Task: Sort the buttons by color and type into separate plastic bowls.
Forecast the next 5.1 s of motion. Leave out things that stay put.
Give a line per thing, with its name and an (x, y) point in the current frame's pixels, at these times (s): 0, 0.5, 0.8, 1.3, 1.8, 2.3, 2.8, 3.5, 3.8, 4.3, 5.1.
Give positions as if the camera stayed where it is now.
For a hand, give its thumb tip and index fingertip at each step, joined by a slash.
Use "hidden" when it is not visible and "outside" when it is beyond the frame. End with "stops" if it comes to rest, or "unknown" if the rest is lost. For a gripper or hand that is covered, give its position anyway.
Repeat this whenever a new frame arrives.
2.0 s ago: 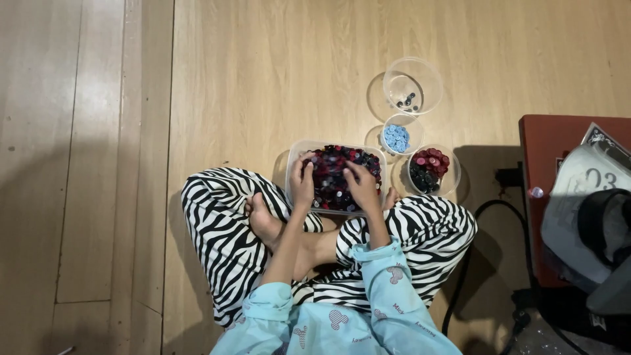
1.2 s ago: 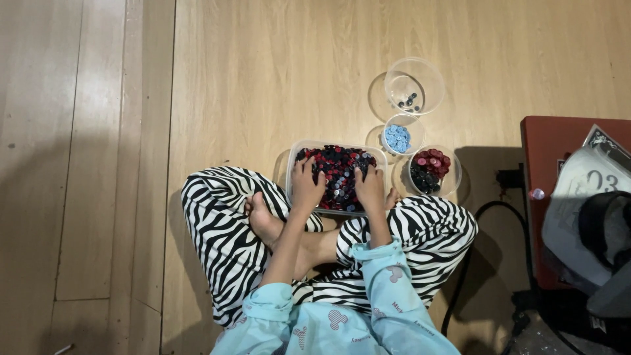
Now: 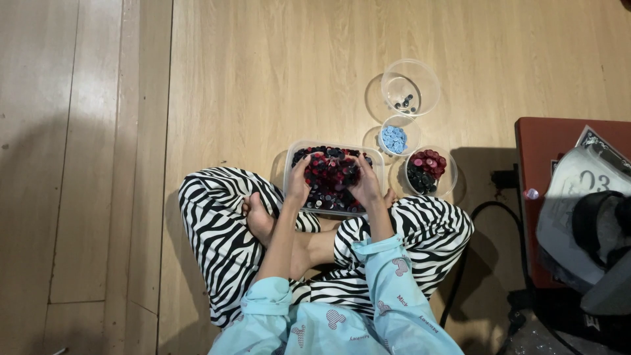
left hand: (309, 157)/(317, 152) (310, 156)/(317, 150) (309, 157)/(314, 149) (315, 158)/(305, 148) (322, 152)/(322, 154) (314, 152)/(325, 151) (313, 157)/(326, 157) (326, 178)/(302, 172) (319, 171)/(296, 171) (318, 168)/(297, 174) (315, 164)/(318, 165)
right hand: (363, 155)/(345, 156) (364, 155)/(343, 154) (361, 154)/(341, 159) (353, 160)/(362, 155) (349, 154)/(348, 151) (360, 154)/(342, 158) (368, 154)/(348, 159) (347, 182)/(362, 187) (346, 178)/(362, 183) (350, 169)/(358, 174) (364, 163)/(350, 167)

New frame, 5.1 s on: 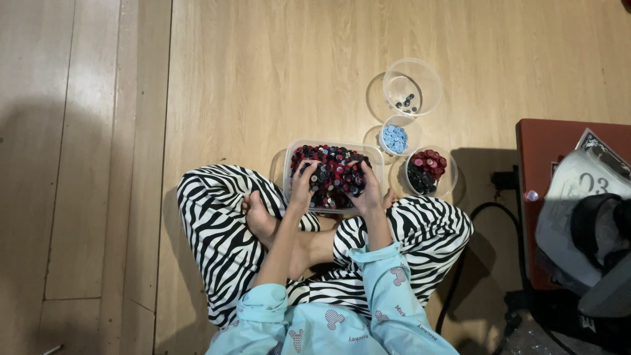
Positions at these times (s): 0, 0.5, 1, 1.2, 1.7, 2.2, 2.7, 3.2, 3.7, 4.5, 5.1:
clear rectangular tub of mixed buttons: (334, 177) (334, 177) (334, 177) (333, 177) (334, 169) (335, 159) stops
left hand: (315, 163)/(319, 164) (307, 162)/(309, 158) (315, 173)/(317, 168) (319, 197)/(308, 200) (340, 215)/(325, 217) (322, 210)/(317, 209) (329, 218)/(327, 218) (312, 178)/(313, 178) (325, 211)/(324, 211) (322, 209)/(325, 209) (325, 203)/(327, 204)
right hand: (365, 162)/(351, 167) (375, 161)/(360, 162) (372, 162)/(358, 160) (365, 164)/(354, 165) (355, 176)/(346, 160) (356, 172)/(351, 162) (336, 196)/(330, 195) (343, 216)/(341, 214) (346, 207)/(344, 206) (347, 208)/(343, 208) (344, 204)/(342, 206)

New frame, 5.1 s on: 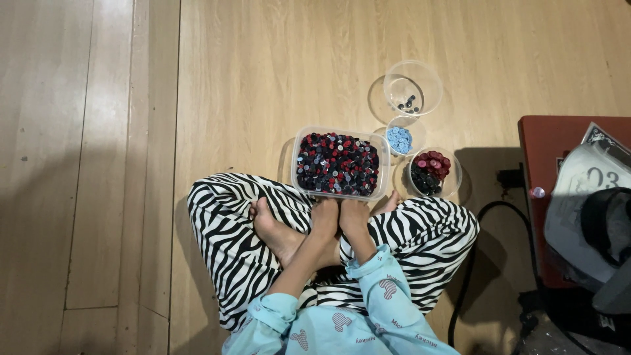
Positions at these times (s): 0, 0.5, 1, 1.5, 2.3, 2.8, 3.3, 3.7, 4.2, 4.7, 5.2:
clear rectangular tub of mixed buttons: (339, 164) (339, 164) (339, 164) (339, 164) (342, 171) (343, 178) (341, 186) stops
left hand: (329, 208)/(332, 209) (331, 207)/(335, 210) (323, 182)/(319, 169) (335, 215)/(330, 210) (320, 186)/(314, 185) (309, 173)/(305, 175) (335, 183)/(334, 192) (337, 193)/(336, 182) (330, 194)/(328, 167) (328, 191)/(322, 167) (328, 192)/(322, 167)
right hand: (348, 208)/(346, 210) (343, 205)/(341, 207) (346, 210)/(344, 211) (344, 195)/(346, 195) (334, 196)/(337, 202) (333, 194)/(337, 202) (344, 189)/(342, 186) (404, 160)/(416, 147) (336, 204)/(332, 196) (360, 192)/(359, 182) (359, 189)/(355, 192)

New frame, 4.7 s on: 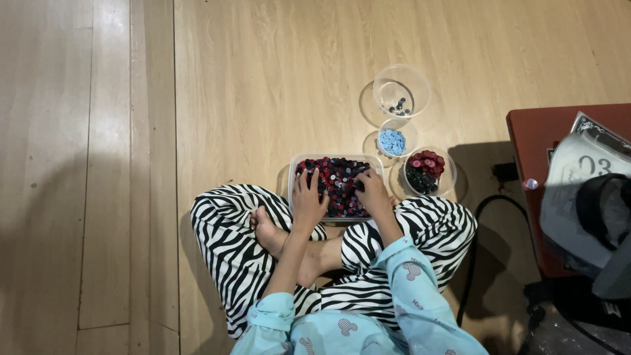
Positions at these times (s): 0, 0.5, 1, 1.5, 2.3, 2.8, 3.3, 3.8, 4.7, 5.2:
left hand: (325, 193)/(317, 170) (324, 194)/(317, 169) (325, 193)/(317, 169) (325, 194)/(318, 169) (325, 194)/(318, 169) (325, 193)/(317, 170) (324, 193)/(317, 169) (336, 194)/(328, 178) (343, 188)/(328, 164) (351, 205)/(354, 193)
right hand: (357, 192)/(356, 182) (355, 189)/(352, 192) (349, 189)/(342, 191) (343, 193)/(343, 186) (344, 188)/(342, 181) (343, 187)/(347, 186) (349, 171)/(350, 173) (387, 152)/(399, 143) (356, 171)/(351, 166) (359, 172)/(352, 168)

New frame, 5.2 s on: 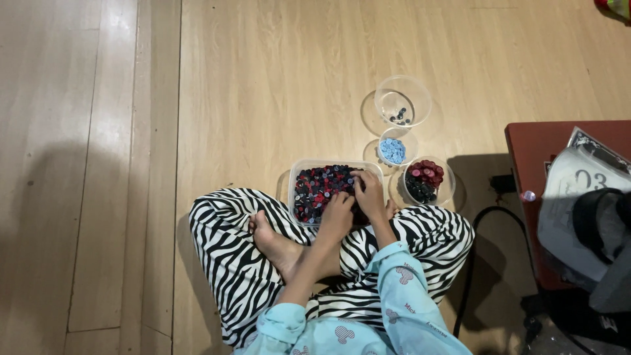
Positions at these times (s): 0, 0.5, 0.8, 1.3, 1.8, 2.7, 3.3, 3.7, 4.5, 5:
clear rectangular tub of mixed buttons: (336, 194) (336, 194) (336, 194) (336, 194) (336, 194) (336, 194) (325, 184) (314, 172) stops
large clear round bowl with a few buttons: (402, 102) (402, 102) (402, 102) (402, 102) (402, 102) (402, 102) (398, 96) (391, 91) (391, 157) (393, 161)
left hand: (348, 212)/(352, 200) (309, 193)/(315, 182) (311, 190)/(319, 183) (305, 184)/(310, 174) (335, 197)/(327, 180) (305, 188)/(315, 176) (299, 178)/(298, 164) (290, 172)/(286, 159) (294, 173)/(289, 160) (297, 175)/(290, 161)
right hand: (357, 179)/(350, 175) (348, 179)/(364, 175) (349, 173)/(351, 176) (360, 167)/(341, 163) (339, 186)/(343, 175) (344, 189)/(340, 180) (361, 127)/(366, 121) (362, 120)/(381, 104) (351, 179)/(361, 160) (349, 191)/(356, 177)

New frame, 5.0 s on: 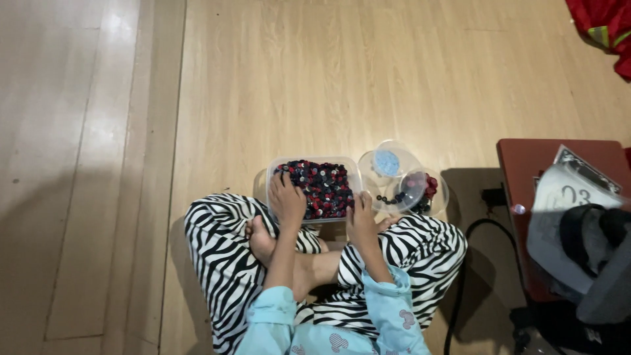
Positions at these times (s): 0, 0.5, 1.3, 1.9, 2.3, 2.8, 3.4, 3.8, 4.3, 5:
clear rectangular tub of mixed buttons: (314, 189) (283, 177) (284, 175) (310, 193) stops
large clear round bowl with a few buttons: (390, 180) (363, 190) (373, 181) (381, 169) stops
small clear cup of blue buttons: (387, 161) (387, 161) (397, 149) (404, 138) stops
left hand: (295, 190)/(288, 175) (260, 176)/(255, 167) (279, 175)/(263, 162) (310, 193)/(294, 177) (301, 195)/(301, 190) (296, 193)/(301, 189) (296, 193)/(300, 191) (300, 193)/(304, 192) (311, 194)/(302, 190) (309, 190)/(305, 193)
right hand: (346, 207)/(354, 194) (339, 220)/(337, 216) (342, 208)/(343, 205) (357, 217)/(357, 204) (345, 207)/(347, 197) (326, 210)/(322, 205) (328, 203)/(327, 198) (340, 213)/(328, 209) (367, 169)/(368, 167) (339, 185)/(332, 180)

